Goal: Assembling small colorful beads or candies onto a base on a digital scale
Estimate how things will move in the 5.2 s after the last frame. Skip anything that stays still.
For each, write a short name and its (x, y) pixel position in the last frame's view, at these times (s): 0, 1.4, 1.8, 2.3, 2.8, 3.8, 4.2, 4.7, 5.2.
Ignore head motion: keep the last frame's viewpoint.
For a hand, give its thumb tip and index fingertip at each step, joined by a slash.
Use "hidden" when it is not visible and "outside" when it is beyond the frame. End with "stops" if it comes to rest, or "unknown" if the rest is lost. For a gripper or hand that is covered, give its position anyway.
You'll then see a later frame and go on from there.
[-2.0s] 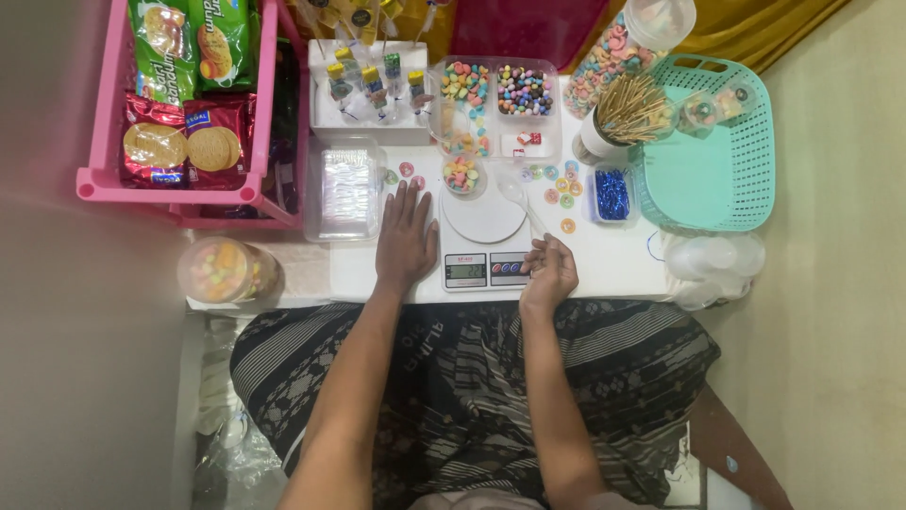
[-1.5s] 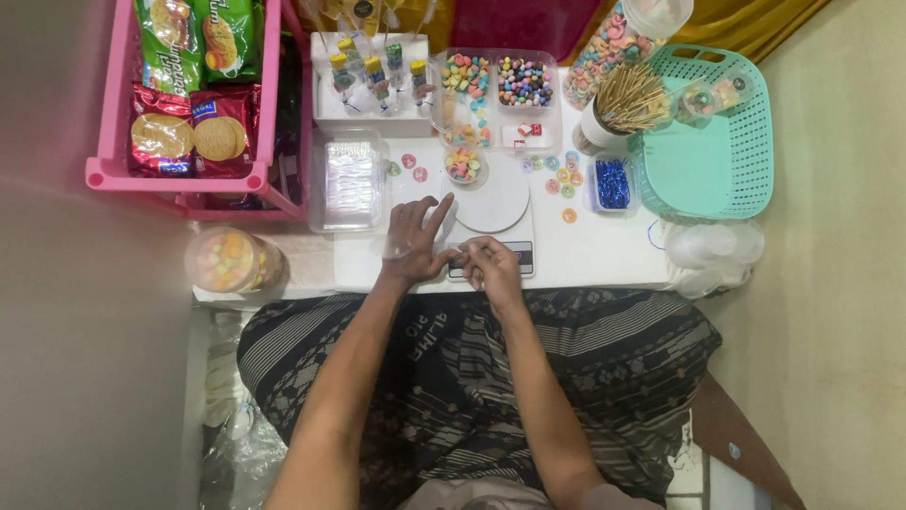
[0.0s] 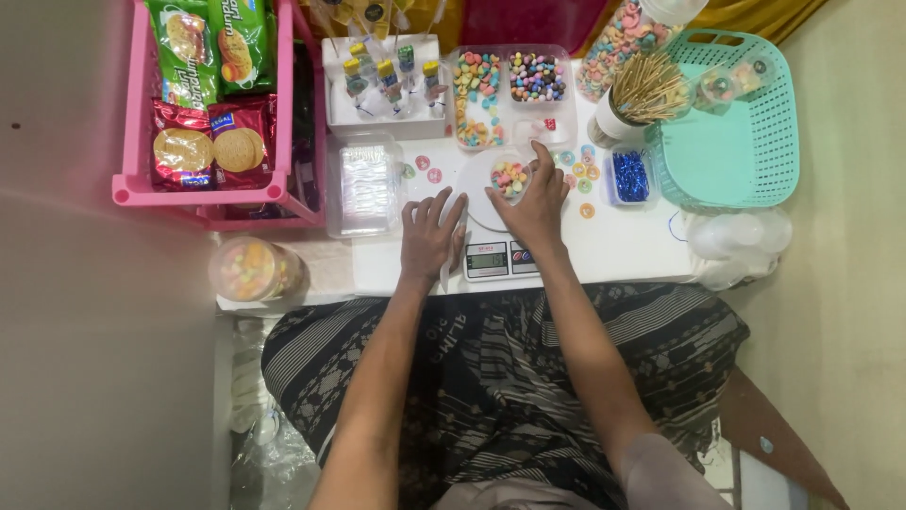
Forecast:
clear plastic spoon: (444, 269) (469, 229) (466, 212) (457, 196) (450, 159) (452, 140) (458, 133) (460, 136) (455, 144)
left hand: (463, 225)/(466, 194) (460, 225)/(452, 212) (453, 222)/(440, 218) (443, 195)/(438, 195) (448, 168)/(446, 180) (449, 140)/(447, 145) (451, 129)/(452, 129) (449, 133)/(456, 135) (434, 152)/(442, 150)
right hand: (489, 191)/(534, 141) (559, 208)/(544, 189) (555, 211)/(540, 190) (557, 208)/(567, 174) (555, 208)/(564, 177) (557, 207)/(561, 183) stops

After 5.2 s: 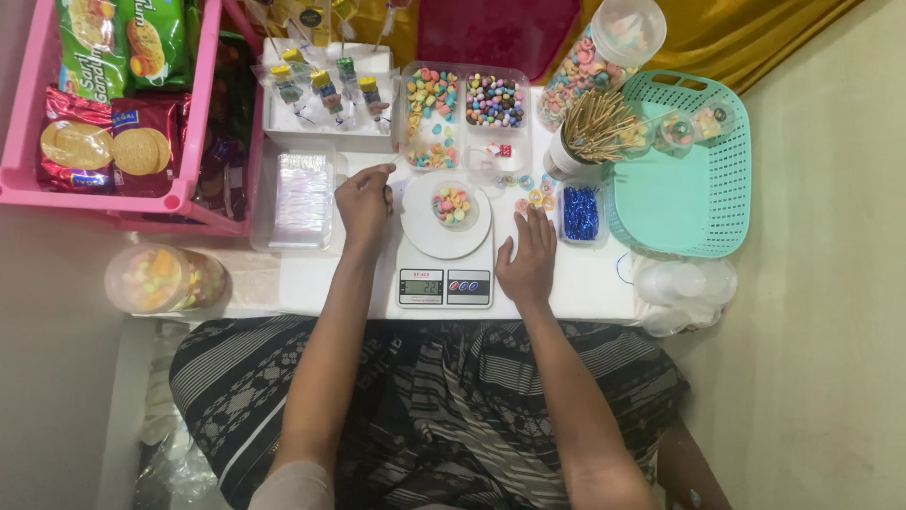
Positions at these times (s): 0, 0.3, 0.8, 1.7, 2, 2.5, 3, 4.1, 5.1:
clear plastic spoon: (406, 164) (396, 183) (424, 218) (378, 213) (392, 193) (404, 146) (415, 145) (418, 147) (416, 214)
left hand: (382, 171)/(392, 169) (370, 203)/(379, 201) (399, 231)/(405, 224) (358, 212)/(360, 211) (352, 197)/(364, 200) (383, 156)/(388, 154) (402, 148)/(404, 148) (389, 158)/(404, 158) (389, 233)/(397, 220)

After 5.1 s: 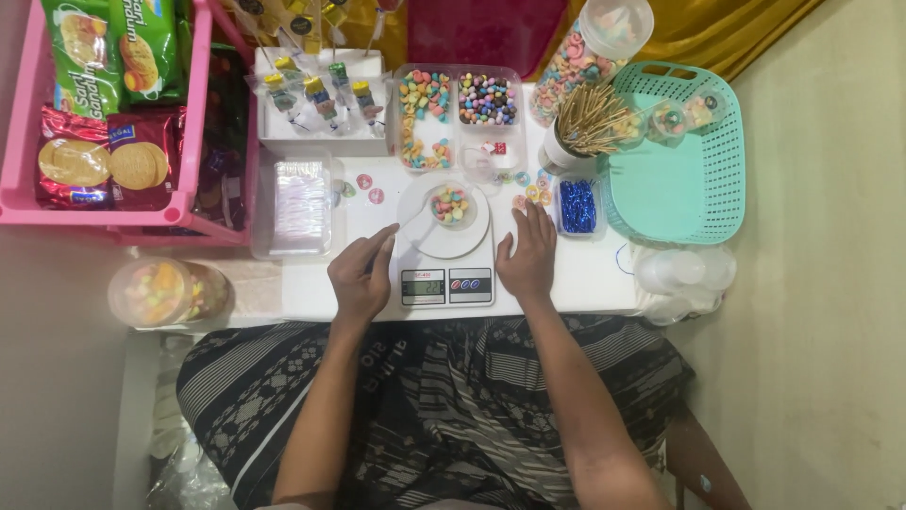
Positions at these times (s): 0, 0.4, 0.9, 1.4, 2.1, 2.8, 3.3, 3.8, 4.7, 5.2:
clear plastic spoon: (415, 217) (418, 214) (423, 209) (422, 205) (425, 208) (419, 202) (417, 201) (425, 199) (443, 191) (461, 189)
left hand: (388, 237)/(396, 223) (382, 226)/(399, 222) (389, 219)/(404, 219) (388, 215)/(402, 216) (392, 211)/(409, 216) (382, 203)/(399, 209) (380, 203)/(393, 209) (394, 192)/(398, 203) (431, 182)/(427, 190) (452, 183)/(446, 195)

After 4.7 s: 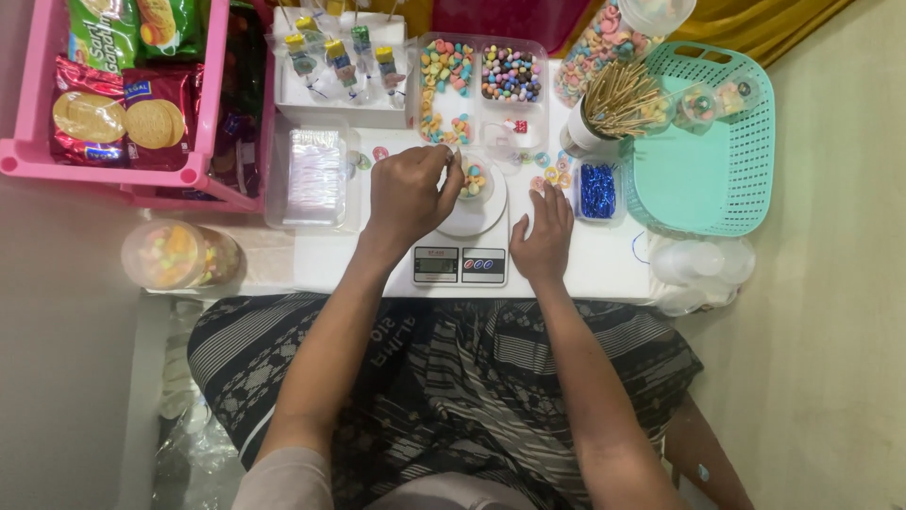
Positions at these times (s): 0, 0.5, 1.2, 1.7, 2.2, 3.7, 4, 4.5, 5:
clear plastic spoon: (464, 164) (483, 163) (476, 169) (447, 133) (427, 124) (428, 113) (430, 116) (433, 115) (417, 132)
left hand: (453, 154)/(448, 162) (475, 156)/(467, 169) (465, 162)/(456, 175) (431, 127)/(432, 137) (413, 122)/(423, 127) (415, 111)/(420, 114) (416, 111)/(423, 113) (408, 113)/(418, 116) (387, 138)/(401, 143)

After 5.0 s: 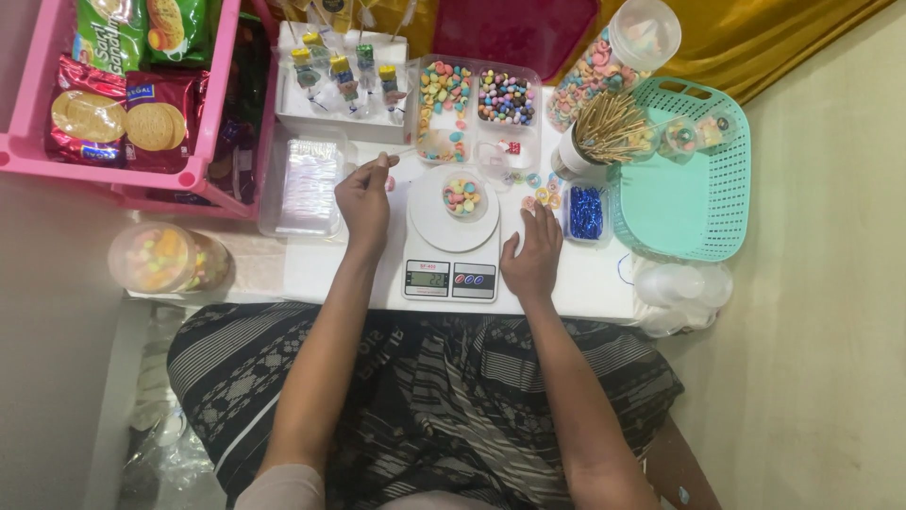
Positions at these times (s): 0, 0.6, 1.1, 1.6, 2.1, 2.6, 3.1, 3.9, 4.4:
clear plastic spoon: (413, 152) (395, 182) (396, 183) (400, 183) (404, 175) (418, 172) (419, 173) (432, 170) (433, 175)
left hand: (384, 156)/(397, 162) (367, 196)/(375, 193) (364, 196)/(375, 194) (372, 195)/(380, 194) (376, 174)/(384, 177) (387, 166)/(395, 171) (380, 163)/(391, 174) (398, 162)/(409, 169) (394, 158)/(405, 173)

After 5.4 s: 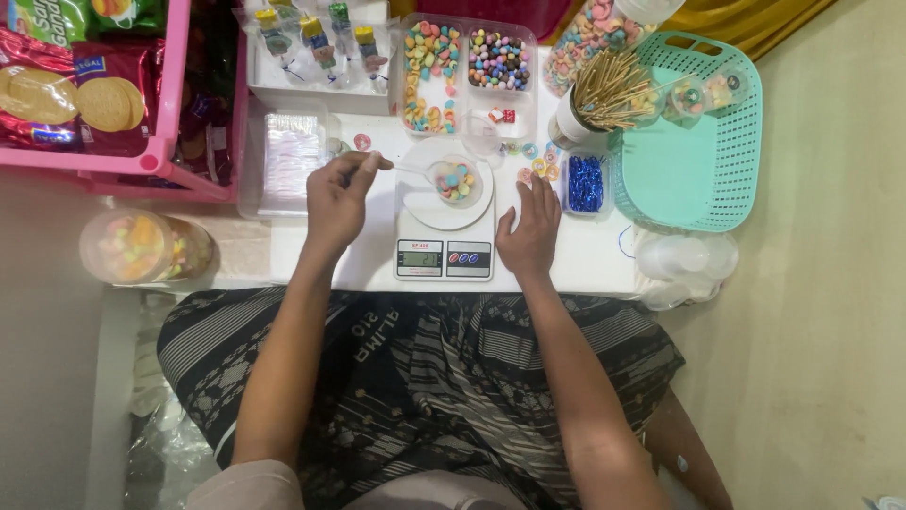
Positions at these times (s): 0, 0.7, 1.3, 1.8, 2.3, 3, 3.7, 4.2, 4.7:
clear plastic spoon: (416, 170) (424, 173) (389, 104) (419, 100) (423, 108) (417, 102) (417, 106) (413, 148) (424, 184)
left hand: (375, 154)/(386, 165) (385, 170)/(401, 175) (354, 130)/(365, 121) (412, 115)/(412, 110) (411, 118)/(413, 114) (394, 107)/(402, 105) (381, 115)/(397, 116) (373, 162)/(387, 161) (392, 201)/(400, 193)

